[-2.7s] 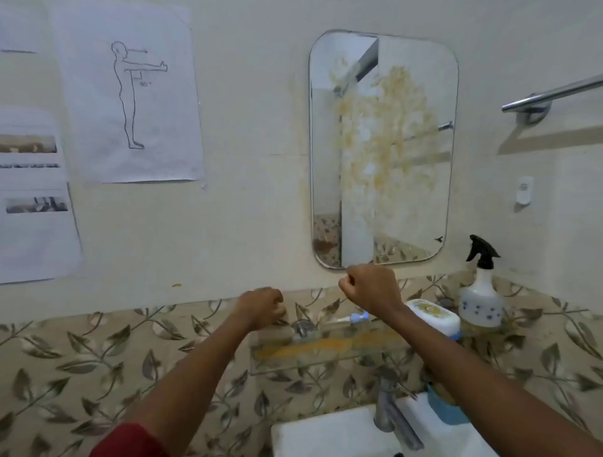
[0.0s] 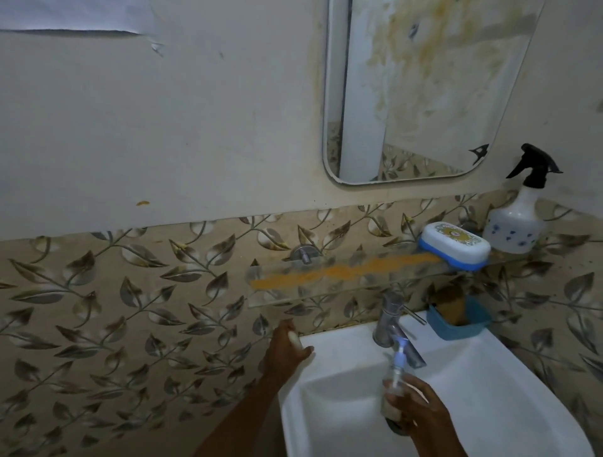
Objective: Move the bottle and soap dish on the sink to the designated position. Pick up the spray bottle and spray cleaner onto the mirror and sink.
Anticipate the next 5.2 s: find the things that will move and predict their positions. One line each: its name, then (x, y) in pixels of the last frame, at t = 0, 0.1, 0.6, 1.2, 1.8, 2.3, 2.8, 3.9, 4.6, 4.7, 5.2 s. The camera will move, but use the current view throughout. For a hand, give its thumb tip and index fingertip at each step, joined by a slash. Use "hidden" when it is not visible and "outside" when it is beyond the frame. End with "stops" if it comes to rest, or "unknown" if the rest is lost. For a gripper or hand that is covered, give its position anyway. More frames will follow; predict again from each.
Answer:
small clear bottle with blue pump: (395, 386) (384, 371) (335, 341) (330, 333) (332, 336) (332, 336) (332, 336) (332, 336) (332, 336) (332, 336) hidden
white and blue soap dish: (454, 246) (454, 246) (454, 246) (454, 246) (454, 246) (449, 244) (459, 243) (363, 338) (387, 338) (387, 338) hidden
left hand: (315, 349)/(296, 330) (318, 356)/(298, 337) (311, 346)/(297, 334) (307, 356)/(283, 325) (285, 345)/(263, 320) (290, 331)/(286, 309) (304, 326)/(308, 314) (319, 338)/(331, 339) (380, 242)/(394, 243) (376, 225)/(394, 225) (379, 205)/(397, 204)
right hand: (387, 406)/(391, 382) (377, 392)/(380, 367) (337, 355)/(332, 341) (328, 346)/(329, 333) (366, 351)/(366, 338) (450, 247)/(481, 223) (456, 259)/(481, 232) (350, 358)/(376, 337) (548, 216)/(546, 221) (568, 199)/(565, 204) (518, 188)/(523, 189)

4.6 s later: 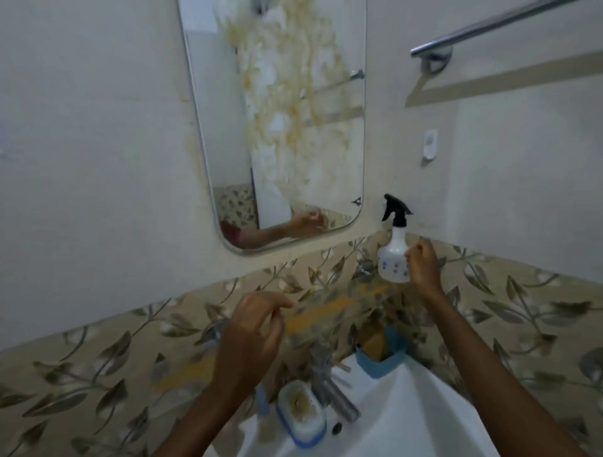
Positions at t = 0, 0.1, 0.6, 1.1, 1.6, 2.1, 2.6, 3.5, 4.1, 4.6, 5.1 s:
white spray bottle with black trigger: (396, 247) (396, 247) (397, 248) (394, 214) (316, 174) (305, 143) (345, 157) (387, 203) (419, 233) (396, 261) (435, 286)
left hand: (276, 309)/(290, 307) (272, 293)/(287, 290) (273, 272)/(289, 269) (315, 259)/(310, 222) (349, 222)/(299, 175) (334, 201)/(282, 121) (213, 154)/(192, 100) (209, 176)/(185, 103) (210, 177)/(188, 98) (209, 173)/(189, 96) (209, 173)/(190, 94)
right hand: (412, 250)/(410, 256) (421, 235)/(419, 240) (391, 230)/(394, 229) (384, 191)/(395, 188) (296, 139)/(319, 129) (279, 99)/(281, 88) (316, 79)/(318, 86) (345, 140)/(347, 154) (399, 180)/(393, 188) (365, 241)/(364, 253) (420, 247)/(407, 243)

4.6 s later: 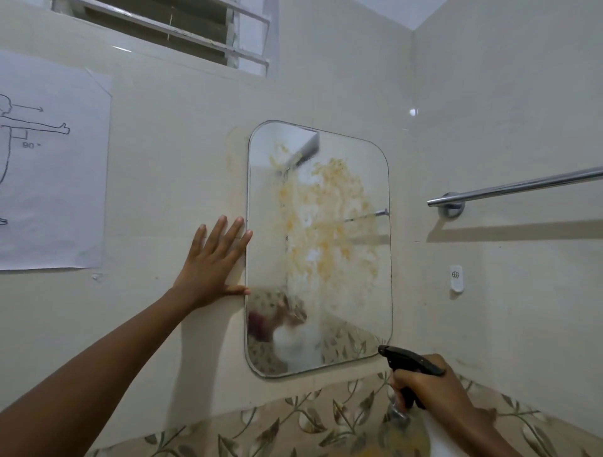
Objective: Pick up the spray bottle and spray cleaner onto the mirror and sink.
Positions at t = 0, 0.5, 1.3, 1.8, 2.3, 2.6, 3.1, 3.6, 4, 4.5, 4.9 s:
white spray bottle with black trigger: (432, 415) outside outside outside outside outside outside outside outside outside outside
left hand: (249, 293)/(245, 232) (249, 293)/(246, 231) outside outside outside outside outside outside outside outside outside
right hand: (396, 383)/(395, 399) (459, 396)/(443, 388) (375, 433)/(370, 448) outside outside outside outside outside outside outside outside

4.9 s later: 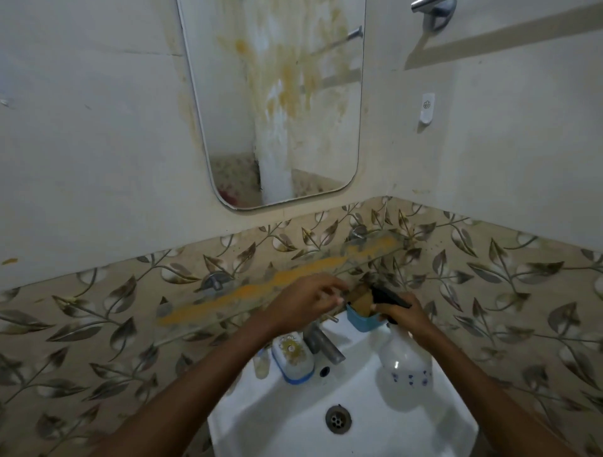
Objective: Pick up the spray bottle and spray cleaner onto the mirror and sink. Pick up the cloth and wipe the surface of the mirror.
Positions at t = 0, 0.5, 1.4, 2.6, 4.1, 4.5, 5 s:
white spray bottle with black trigger: (403, 347) (390, 356) (344, 318) (335, 303) stops
brown cloth: (361, 300) (361, 300) (361, 300) (359, 303) (376, 297) (337, 315) (314, 286)
left hand: (340, 297)/(349, 285) (373, 300)/(370, 302) (360, 261)/(368, 257) (336, 255)/(345, 256) (342, 268)/(345, 248) (316, 268)/(314, 277) (290, 249)/(300, 255)
right hand: (374, 309)/(376, 304) (364, 326)/(370, 322) (338, 307)/(341, 307) (364, 280)/(369, 274) (401, 273)/(377, 267) (369, 274)/(340, 275) (325, 231)/(316, 207)

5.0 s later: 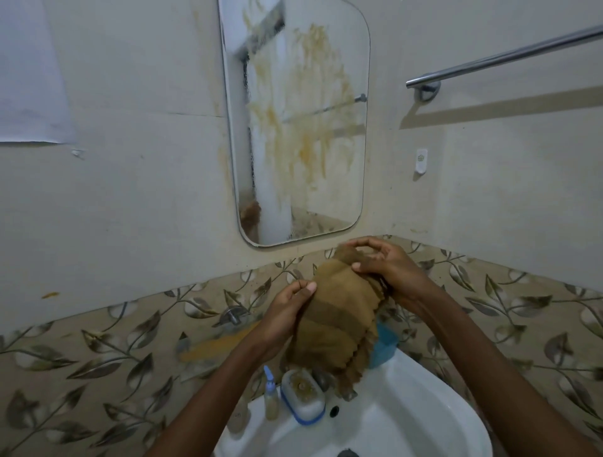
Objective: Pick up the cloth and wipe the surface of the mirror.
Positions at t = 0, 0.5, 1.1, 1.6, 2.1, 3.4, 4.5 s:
brown cloth: (337, 318) (341, 331) (330, 290) (329, 244) (255, 196) (258, 170) (264, 125)
left hand: (318, 283)/(324, 289) (323, 320)/(338, 330) (319, 258)/(329, 251) (249, 167)/(245, 139) (226, 161)/(228, 128) (223, 155)/(230, 124) (216, 149)/(223, 112)
right hand: (350, 267)/(343, 246) (358, 263)/(347, 243) (351, 286)/(345, 276) (345, 229)/(329, 230) (224, 212)/(246, 188) (239, 188)/(246, 160) (235, 137)/(244, 106)

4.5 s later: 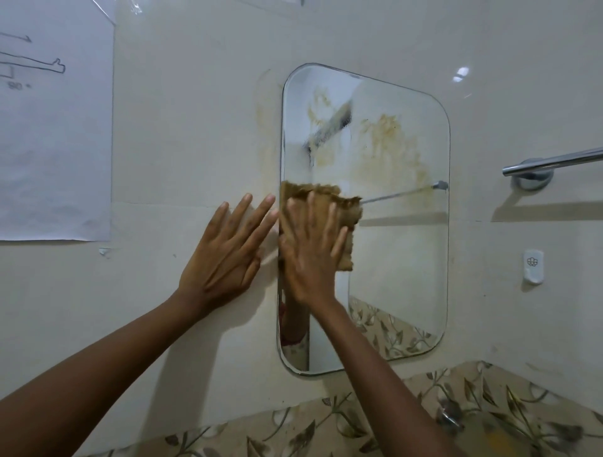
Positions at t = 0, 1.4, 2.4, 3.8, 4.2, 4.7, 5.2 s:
brown cloth: (320, 224) (345, 156) (435, 136) (311, 297) (326, 341) (423, 312) (440, 146)
left hand: (260, 246)/(273, 205) (268, 254)/(275, 217) (271, 260)/(277, 222) (267, 254)/(278, 220) (267, 259)/(275, 226) stops
right hand: (285, 232)/(299, 198) (313, 158)/(329, 126) (414, 118)/(434, 108) (280, 322)/(280, 282) (309, 373)/(303, 334) (404, 315)/(421, 293) (422, 136)/(441, 119)

